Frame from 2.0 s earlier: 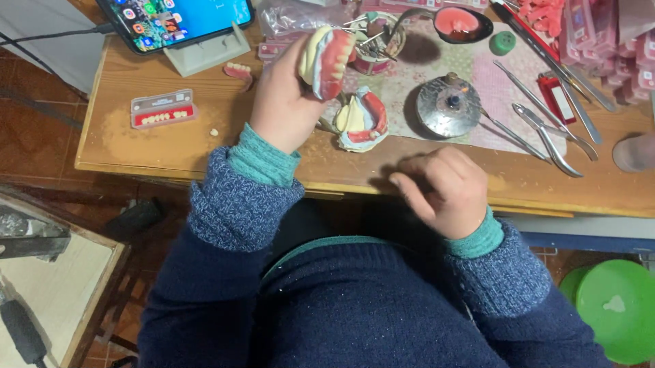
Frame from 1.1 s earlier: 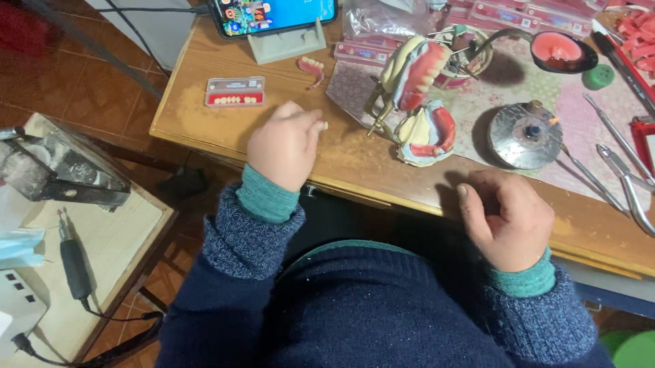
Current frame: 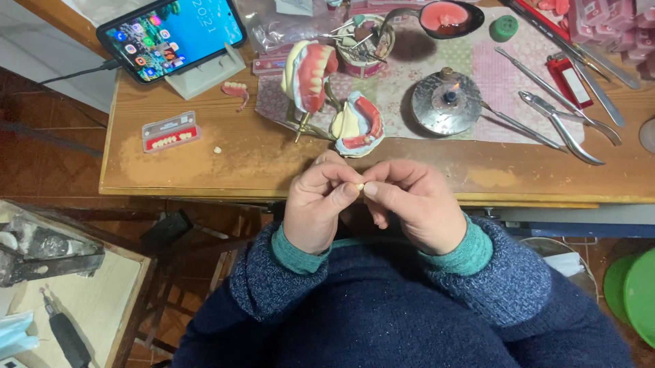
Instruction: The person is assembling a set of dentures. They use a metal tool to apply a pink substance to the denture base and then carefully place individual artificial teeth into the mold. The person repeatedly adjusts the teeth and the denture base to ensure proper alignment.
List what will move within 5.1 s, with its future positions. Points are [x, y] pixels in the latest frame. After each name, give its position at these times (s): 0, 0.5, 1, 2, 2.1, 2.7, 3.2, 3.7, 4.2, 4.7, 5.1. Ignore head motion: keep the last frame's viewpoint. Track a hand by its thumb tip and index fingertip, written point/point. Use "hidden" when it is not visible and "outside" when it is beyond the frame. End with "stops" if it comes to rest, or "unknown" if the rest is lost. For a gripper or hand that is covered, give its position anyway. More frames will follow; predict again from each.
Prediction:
dental articulator with upper and lower wax denture casts: [310, 82] [310, 82] [310, 82] [310, 82] [310, 82] [310, 82] [323, 85] stops
small ivory artificial tooth: [360, 187] [364, 194] [303, 173] hidden hidden [367, 142] stops
left hand: [357, 186]/[355, 184] [363, 193]/[361, 190] [296, 176]/[297, 169] [361, 192]/[349, 183] [362, 194]/[348, 185] [330, 126]/[281, 54] [337, 112]/[307, 46] stops
right hand: [371, 187]/[360, 187] [372, 189]/[364, 192] [555, 22]/[534, 56] [373, 205]/[360, 182] [371, 203]/[361, 182] [367, 151]/[368, 137] [368, 151]/[367, 139] [369, 149]/[368, 138] [368, 153]/[370, 139] stops

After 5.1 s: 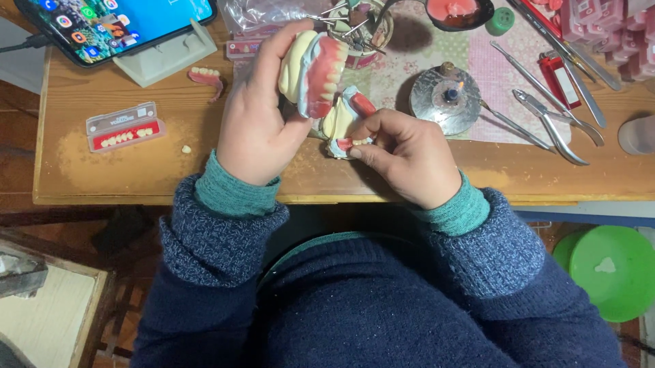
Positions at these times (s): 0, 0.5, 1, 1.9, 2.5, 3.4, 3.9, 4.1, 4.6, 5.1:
dental articulator with upper and lower wax denture casts: [316, 80] [316, 79] [312, 77] [316, 79] [314, 77] [160, 42] [219, 71] [267, 93] [282, 93] [284, 99]
small ivory artificial tooth: [357, 142] [356, 142] [355, 141] [355, 143] [355, 141] [314, 115] [325, 153] [336, 173] [339, 175] [338, 181]
left hand: [318, 107]/[298, 31] [318, 107]/[298, 33] [316, 104]/[295, 32] [315, 108]/[297, 35] [316, 106]/[294, 34] [221, 56]/[132, 7] [257, 88]/[173, 28] [295, 107]/[246, 30] [302, 109]/[260, 41] [322, 126]/[271, 43]
right hand: [354, 153]/[357, 140] [352, 154]/[359, 140] [352, 154]/[351, 136] [350, 154]/[349, 143] [351, 153]/[350, 136] [283, 238]/[261, 182] [446, 227]/[490, 174] [542, 244]/[618, 214] [513, 160]/[522, 160] [509, 155]/[496, 155]

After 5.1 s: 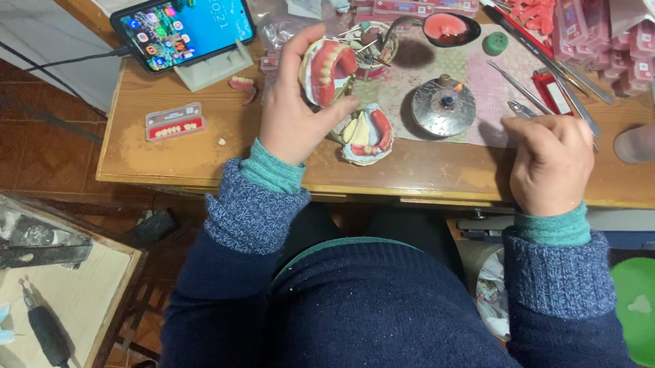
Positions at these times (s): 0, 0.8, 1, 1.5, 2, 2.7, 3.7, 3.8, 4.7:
dental articulator with upper and lower wax denture casts: [327, 77] [343, 69] [380, 74] [395, 75] [397, 96] [400, 102] stops
small ivory artificial tooth: [367, 149] [376, 160] [392, 177] [396, 180] [404, 162] [403, 171] stops
slim metal wax spatula: [519, 120] [521, 118] [522, 120] [517, 114] [525, 114] [530, 116] [529, 115] [530, 115] [477, 144]
left hand: [355, 104]/[321, 32] [354, 67]/[340, 19] [387, 80]/[388, 30] [400, 88]/[406, 41] [398, 112]/[411, 58] [399, 128]/[409, 69] [402, 119]/[412, 69] [401, 120]/[410, 69] [400, 122]/[406, 74]
right hand: [519, 136]/[507, 135] [532, 99]/[499, 102] [531, 97]/[500, 102] [529, 95]/[501, 99] [533, 96]/[510, 98] [539, 96]/[513, 98] [542, 98]/[512, 105] [545, 100]/[510, 98] [433, 132]/[458, 139]

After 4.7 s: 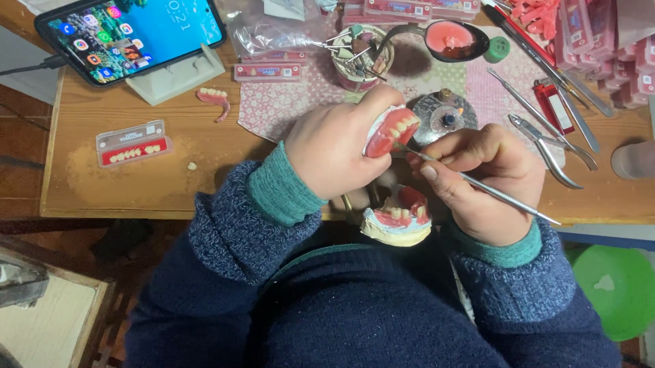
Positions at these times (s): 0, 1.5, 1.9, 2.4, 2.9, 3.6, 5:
small ivory artificial tooth: [396, 214] [391, 223] stops
slim metal wax spatula: [476, 184] [455, 200] [445, 214] [451, 199] [446, 195] [447, 194] [465, 186]
right hand: [428, 168]/[455, 178] [405, 173]/[438, 178] [406, 183]/[417, 183] [405, 171]/[432, 176] [398, 167]/[424, 177] [403, 163]/[439, 177] [418, 162]/[447, 171]

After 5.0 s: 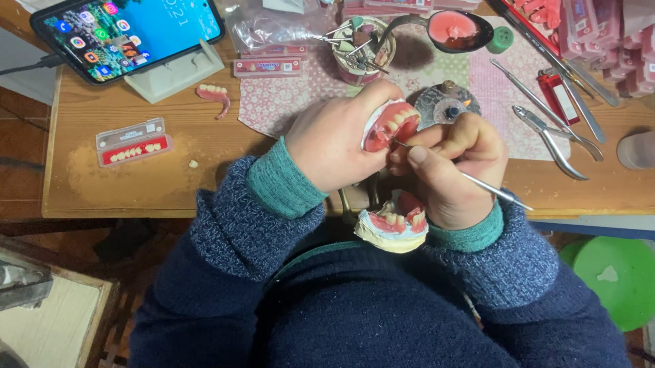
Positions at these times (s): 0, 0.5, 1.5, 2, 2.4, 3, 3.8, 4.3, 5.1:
dental articulator with upper and lower wax denture casts: [391, 130] [391, 131] [381, 130] [387, 133] [386, 129] [386, 129] [314, 64] [302, 55] [395, 148]
small ivory artificial tooth: [391, 219] [392, 218] [394, 216] [397, 216] [390, 214] [390, 216] [349, 179] [371, 156] [391, 189]
slim metal wax spatula: [464, 175] [453, 180] [415, 162] [465, 165] [559, 60] [583, 38] [545, 143] [514, 140] [514, 140]
left hand: [389, 146]/[397, 95] [383, 151]/[395, 96] [390, 159]/[386, 100] [396, 157]/[379, 110] [395, 165]/[386, 94] [399, 160]/[389, 97] [358, 105]/[342, 40] [338, 68]/[298, 0] [391, 153]/[417, 92]
right hand: [416, 152]/[445, 160] [405, 150]/[434, 160] [372, 159]/[392, 148] [404, 116]/[443, 120] [519, 20]/[543, 31] [532, 9]/[541, 12] [519, 134]/[525, 123] [481, 165]/[496, 163] [404, 227]/[440, 112]

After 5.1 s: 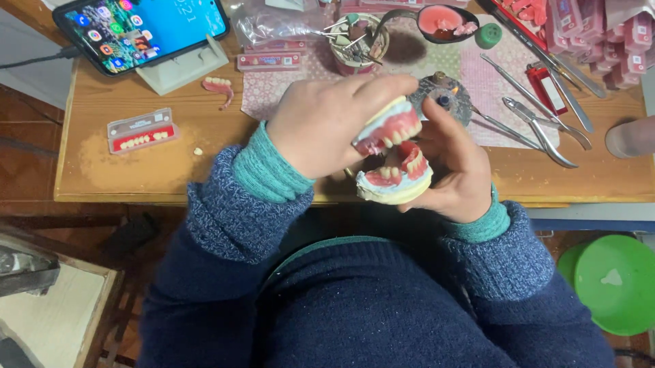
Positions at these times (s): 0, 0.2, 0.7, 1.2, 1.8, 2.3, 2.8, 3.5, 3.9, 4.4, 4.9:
dental articulator with upper and lower wax denture casts: [389, 133] [392, 150] [393, 160] [364, 98] [364, 96] [372, 104] [371, 109] [382, 117] [381, 118] [374, 119] [367, 119]
small ivory artificial tooth: [386, 173] [387, 167] [390, 176] [379, 187] hidden hidden hidden hidden hidden hidden hidden
left hand: [386, 138]/[408, 75] [378, 148]/[412, 92] [384, 137]/[415, 102] [380, 112]/[378, 56] [375, 100]/[358, 42] [366, 108]/[360, 51] [364, 121]/[363, 52] [364, 120]/[371, 57] [367, 119]/[371, 59] [375, 125]/[370, 64] [378, 127]/[365, 67]
right hand: [399, 211]/[432, 97] [400, 208]/[411, 106] [398, 213]/[403, 115] [382, 217]/[395, 113] [384, 131]/[373, 117] [383, 125]/[378, 122] [382, 132]/[375, 129] [389, 138]/[377, 127] [389, 138]/[385, 140] [386, 135]/[383, 133] [389, 144]/[378, 140]

